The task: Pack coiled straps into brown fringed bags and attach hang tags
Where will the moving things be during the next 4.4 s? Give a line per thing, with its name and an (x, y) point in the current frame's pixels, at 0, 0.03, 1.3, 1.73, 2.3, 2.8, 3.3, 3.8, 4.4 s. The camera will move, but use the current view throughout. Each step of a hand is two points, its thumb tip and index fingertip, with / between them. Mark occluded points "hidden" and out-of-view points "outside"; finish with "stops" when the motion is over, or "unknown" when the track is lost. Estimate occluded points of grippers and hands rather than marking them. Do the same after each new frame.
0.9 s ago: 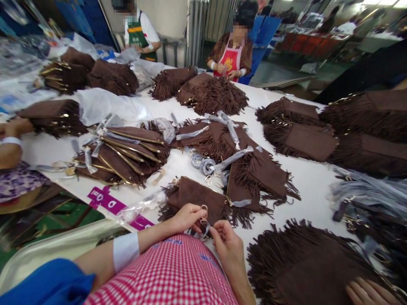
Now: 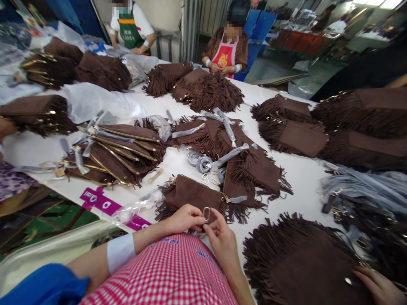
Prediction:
brown fringed bag: (196, 198) (196, 198) (201, 201) (195, 203) (192, 207) (199, 207) (202, 207) (201, 204) (195, 201)
coiled plastic-wrapped strap: (206, 225) (204, 226) (219, 217) (218, 238) (223, 225) (226, 232) (224, 231) (224, 233) (214, 234)
left hand: (207, 223)/(204, 226) (206, 227)/(204, 227) (193, 200)/(192, 201) (190, 218)/(187, 219) (178, 199)/(178, 196) (183, 193)/(183, 191) (183, 197)/(184, 194) (185, 201)/(188, 201) (197, 189)/(197, 194)
right hand: (206, 225)/(207, 214) (205, 225)/(206, 212) (236, 215)/(232, 217) (198, 205)/(198, 212) (195, 208)/(194, 213) (189, 209)/(188, 215) (187, 203)/(188, 210) (187, 204)/(187, 210) (202, 200)/(202, 201)

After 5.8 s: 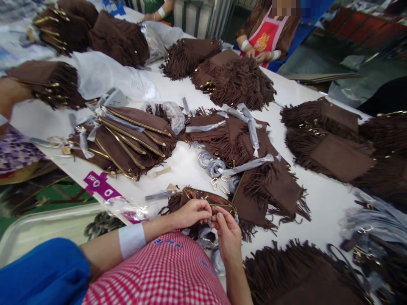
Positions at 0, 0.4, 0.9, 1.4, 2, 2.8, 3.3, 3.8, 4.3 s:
brown fringed bag: (207, 208) (206, 207) (208, 206) (208, 206) (210, 211) (209, 213) (205, 222) (207, 222) (210, 221)
coiled plastic-wrapped strap: (214, 250) (212, 249) (212, 247) (211, 248) (209, 240) (224, 261) (223, 263) hidden hidden
clear plastic bag: (132, 208) (132, 208) (132, 208) (132, 208) (132, 208) (132, 208) (132, 208) (148, 214) (168, 214)
left hand: (212, 216)/(209, 217) (211, 216)/(209, 217) (207, 213)/(209, 217) (206, 215)/(207, 219) (205, 212)/(205, 216) (197, 196)/(201, 194) (198, 217)/(200, 217) (145, 211)/(148, 211) (166, 205)/(173, 195)
right hand: (220, 214)/(216, 208) (216, 213)/(212, 211) (216, 217)/(211, 216) (213, 220)/(208, 219) (211, 230)/(217, 218) (228, 245)/(224, 233) (218, 224)/(215, 215) unknown

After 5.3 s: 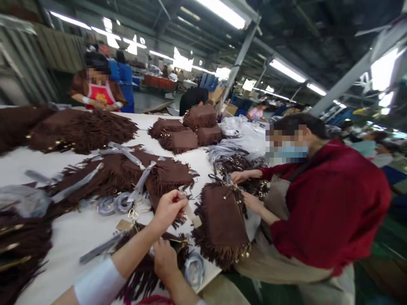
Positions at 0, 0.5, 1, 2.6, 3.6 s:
brown fringed bag: (148, 258) (153, 266) (153, 270) (141, 248) (139, 263)
coiled plastic-wrapped strap: (194, 271) (194, 271) (194, 271) (181, 287) (186, 285)
left hand: (192, 207)/(188, 207) (158, 246)/(166, 239) (133, 276)/(139, 267) outside/(111, 304) (104, 284)/(119, 247)
right hand: (159, 255)/(154, 249) (157, 261)/(157, 247) (160, 286)/(149, 274) (153, 252)/(157, 246) (176, 261)/(174, 253)

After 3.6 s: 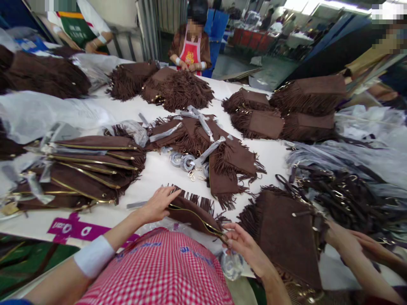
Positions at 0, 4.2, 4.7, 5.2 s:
brown fringed bag: (194, 215) (96, 149) stops
brown fringed bag: (237, 157) (220, 163) (217, 180) (214, 198)
left hand: (168, 210)/(181, 193) (153, 215)/(158, 209) (152, 228)/(160, 223) (181, 193)/(184, 183)
right hand: (228, 239)/(224, 228) (193, 189)/(196, 190) unknown

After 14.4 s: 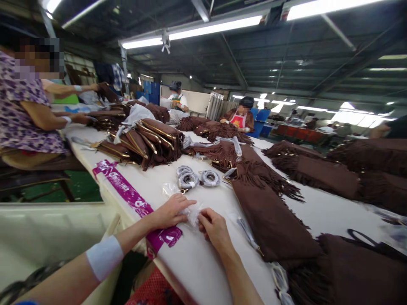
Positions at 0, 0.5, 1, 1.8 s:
clear plastic bag: (189, 212) (166, 191) (160, 197) (160, 197)
left hand: (188, 218)/(196, 205) (178, 207)/(184, 205) (218, 190)/(215, 182) (220, 188)/(221, 187)
right hand: (198, 217)/(197, 219) (225, 209)/(224, 213) (231, 203)/(229, 208) (253, 201)/(248, 197)

